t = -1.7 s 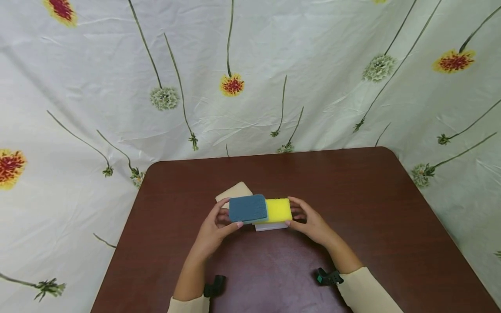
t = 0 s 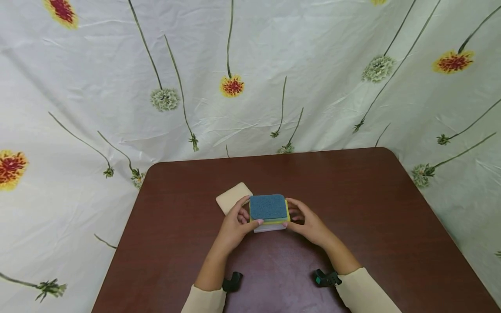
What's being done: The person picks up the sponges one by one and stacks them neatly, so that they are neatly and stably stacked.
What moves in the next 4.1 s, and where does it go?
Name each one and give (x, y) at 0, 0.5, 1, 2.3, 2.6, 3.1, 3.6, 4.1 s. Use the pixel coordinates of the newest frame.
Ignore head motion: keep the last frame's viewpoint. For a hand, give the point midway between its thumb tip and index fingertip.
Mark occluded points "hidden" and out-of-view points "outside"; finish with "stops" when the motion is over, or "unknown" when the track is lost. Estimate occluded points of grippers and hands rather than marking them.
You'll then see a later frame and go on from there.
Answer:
left hand: (247, 207) (245, 204) (245, 204) (216, 202) stops

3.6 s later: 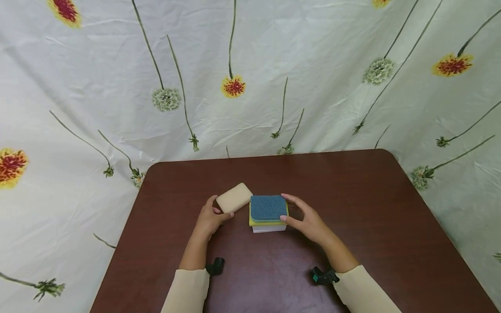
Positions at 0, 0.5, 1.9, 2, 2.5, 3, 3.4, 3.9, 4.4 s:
beige sponge: (234, 198) (235, 199) (234, 189) (235, 188) (249, 192) (263, 199) (269, 203) stops
left hand: (215, 204) (215, 204) (212, 195) (213, 194) (225, 195) (238, 199) (243, 201) stops

